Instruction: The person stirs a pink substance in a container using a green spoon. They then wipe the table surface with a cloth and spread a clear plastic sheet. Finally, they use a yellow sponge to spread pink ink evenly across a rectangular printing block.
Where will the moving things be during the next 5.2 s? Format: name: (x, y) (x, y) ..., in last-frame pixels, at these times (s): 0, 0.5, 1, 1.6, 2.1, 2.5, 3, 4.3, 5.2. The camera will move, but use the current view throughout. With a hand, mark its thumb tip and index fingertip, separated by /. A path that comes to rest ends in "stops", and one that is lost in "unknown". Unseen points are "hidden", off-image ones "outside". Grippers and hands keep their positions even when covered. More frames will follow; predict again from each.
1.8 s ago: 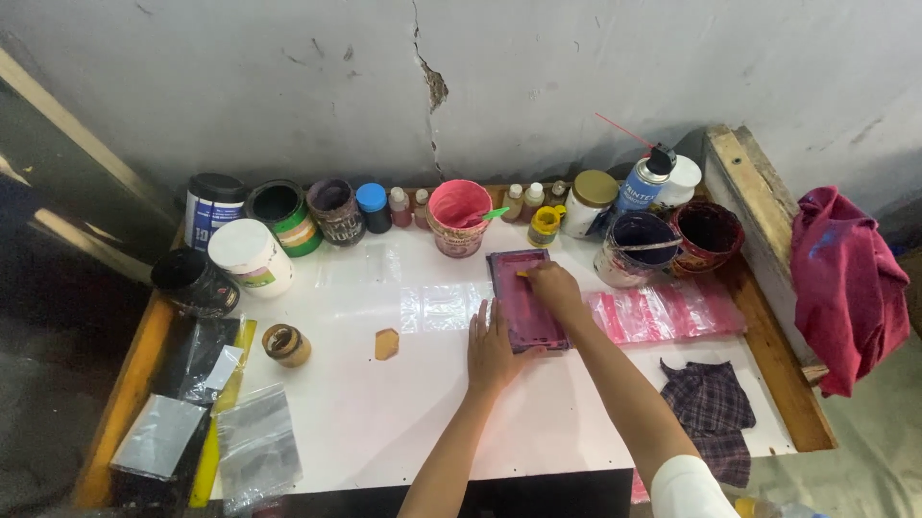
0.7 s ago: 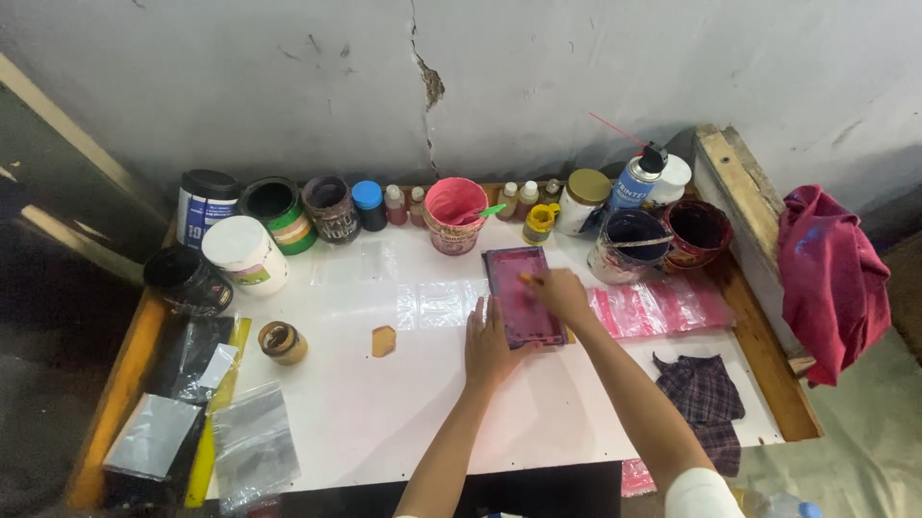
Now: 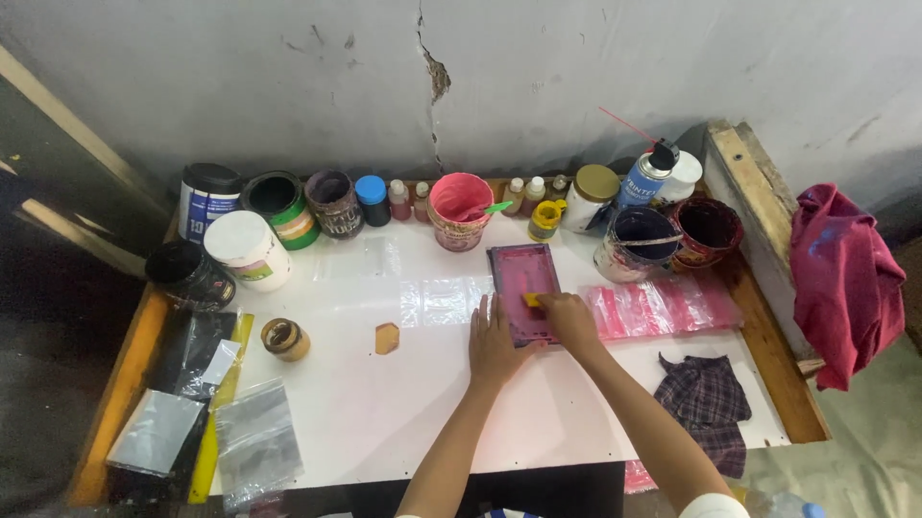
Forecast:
small yellow squeegee: (532, 299) (533, 303) (519, 281) (524, 277) (519, 270) (521, 278) (524, 292) (530, 286) (514, 292)
right hand: (548, 306)/(538, 303) (523, 304)/(539, 319) (517, 291)/(527, 287) (527, 284)/(532, 286) (528, 272)/(525, 273) (524, 290)/(521, 288) (524, 307)/(525, 303) (545, 293)/(537, 289) (528, 301)/(516, 296)

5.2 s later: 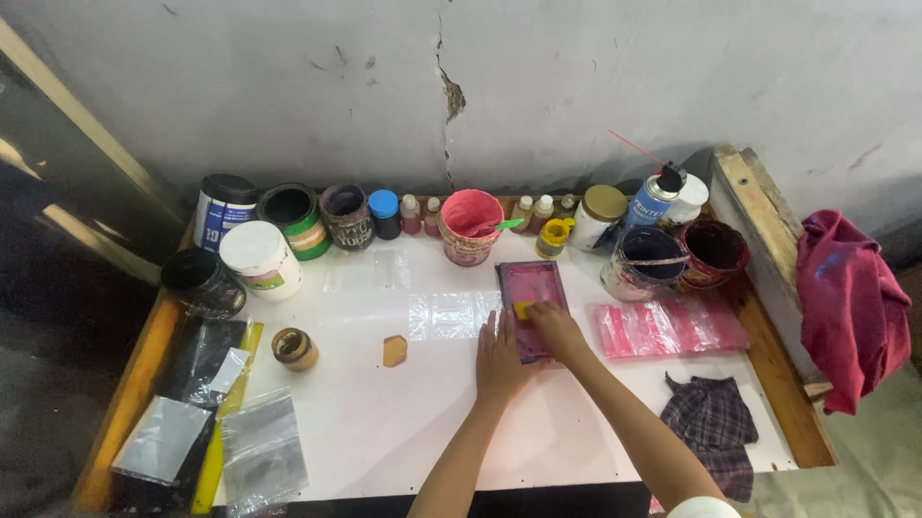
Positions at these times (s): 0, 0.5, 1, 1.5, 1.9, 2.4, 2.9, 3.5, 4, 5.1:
small yellow squeegee: (523, 309) (531, 308) (533, 295) (546, 341) (532, 288) (531, 320) (537, 293) (537, 318) (550, 296) (527, 282)
right hand: (537, 318)/(525, 313) (551, 316)/(536, 317) (549, 298)/(535, 295) (564, 348)/(551, 343) (543, 290)/(532, 290) (550, 320)/(535, 318) (556, 303)/(545, 300) (553, 321)/(541, 321) (543, 293)/(559, 305) (527, 287)/(535, 294)

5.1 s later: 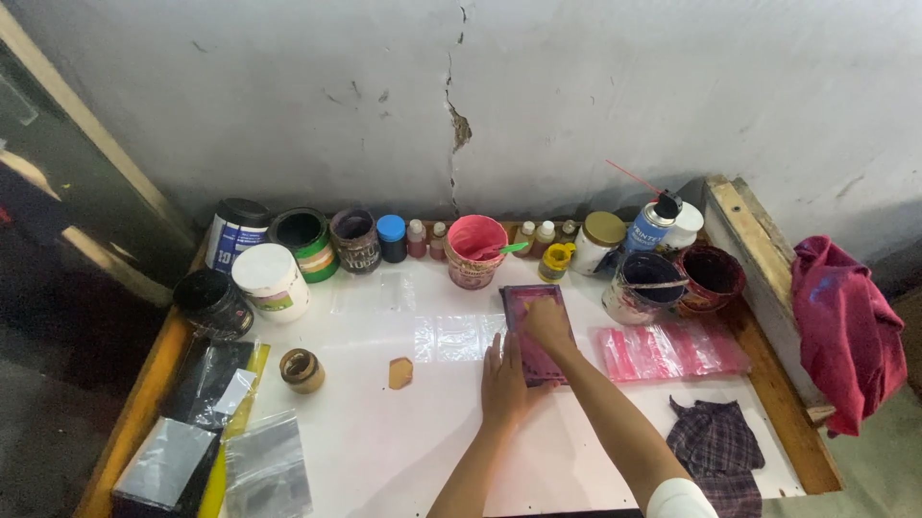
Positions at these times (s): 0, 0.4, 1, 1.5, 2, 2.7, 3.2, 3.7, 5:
small yellow squeegee: (526, 305) (530, 295) (531, 335) (537, 357) (523, 338) (532, 310) (540, 347) (550, 325) hidden
right hand: (527, 310)/(534, 318) (527, 293)/(537, 308) (549, 337)/(534, 333) (552, 359)/(544, 363) (530, 344)/(523, 336) (546, 314)/(534, 310) (553, 353)/(541, 348) (539, 328)/(550, 334) (521, 306)/(531, 314)

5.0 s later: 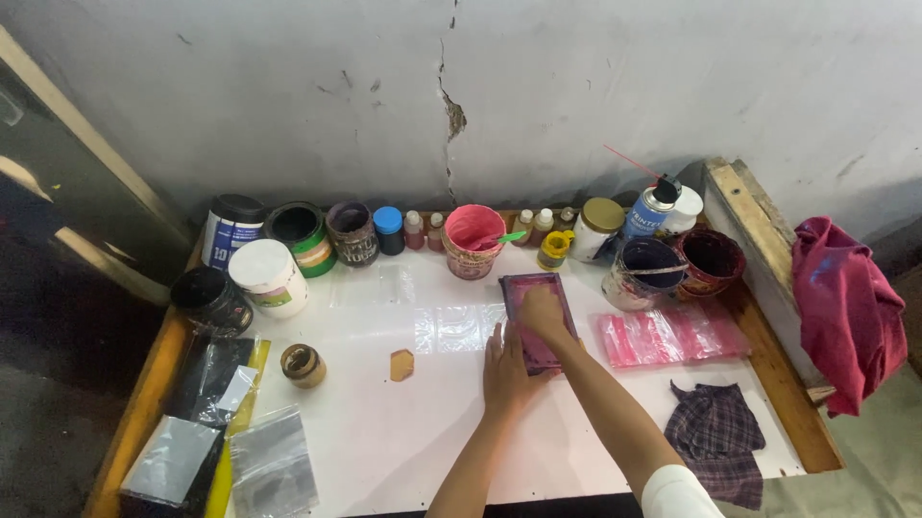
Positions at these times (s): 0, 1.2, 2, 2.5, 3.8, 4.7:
small yellow squeegee: hidden (535, 330) (544, 354) (529, 306) (529, 309) (538, 352)
right hand: (522, 296)/(532, 304) (550, 330)/(537, 330) (551, 359)/(542, 358) (540, 311)/(531, 309) (544, 316)/(529, 313) (546, 357)/(535, 352)

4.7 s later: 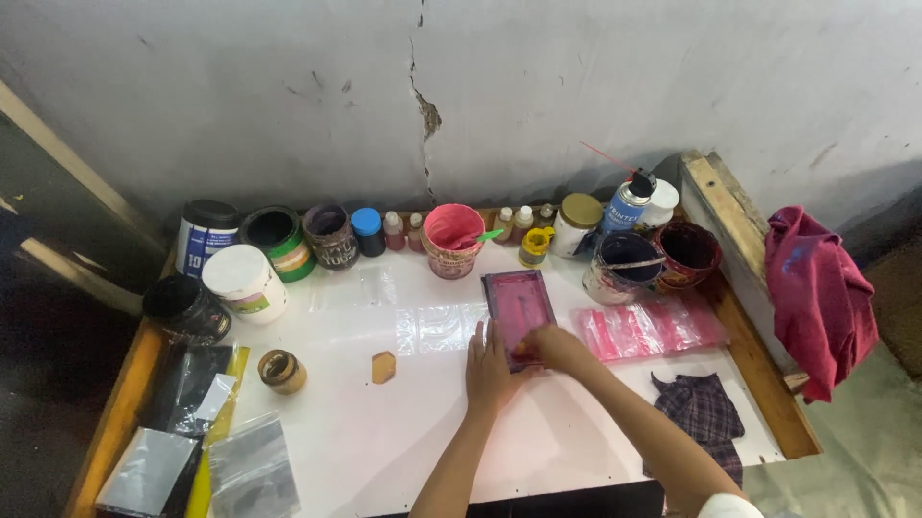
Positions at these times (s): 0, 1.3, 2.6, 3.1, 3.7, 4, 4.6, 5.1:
pink-inked rectangular screen printing frame: (521, 319) (521, 319) (525, 314) (534, 307) (466, 335) (475, 334) (483, 322) (486, 322)
small yellow squeegee: (520, 350) (529, 359) (548, 346) (558, 341) (492, 373) stops
left hand: (541, 375)/(496, 325) (545, 378)/(493, 323) (507, 371)/(476, 350) (507, 371)/(475, 350) (454, 369)/(439, 358) (458, 363)/(446, 355) (461, 343)/(453, 334) (478, 377)/(457, 327)
right hand: (528, 354)/(518, 349) (529, 367)/(529, 357) (551, 329)/(557, 326) (560, 326)/(564, 323) (500, 357)/(504, 354) (510, 356)/(515, 352) (523, 357)/(529, 338) (516, 357)/(524, 339)

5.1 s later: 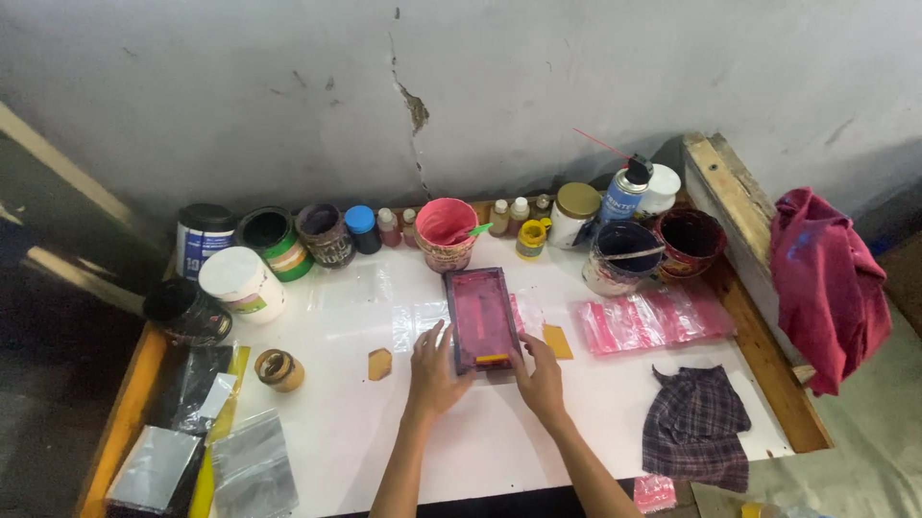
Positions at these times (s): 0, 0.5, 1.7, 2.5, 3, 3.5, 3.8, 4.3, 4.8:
small yellow squeegee: (491, 358) (482, 357) (476, 331) (473, 317) (481, 314) (480, 289) (468, 287) (470, 320) (478, 327)
left hand: (474, 373)/(451, 324) (496, 371)/(454, 320) (499, 373)/(455, 325) stops
right hand: (512, 353)/(521, 334) (488, 360)/(486, 354) (484, 337)/(483, 338) (479, 326)/(478, 322) (479, 314)/(492, 322) (479, 290)/(494, 300) (469, 287)/(478, 296) (484, 321)/(472, 316) (497, 331)/(486, 328)

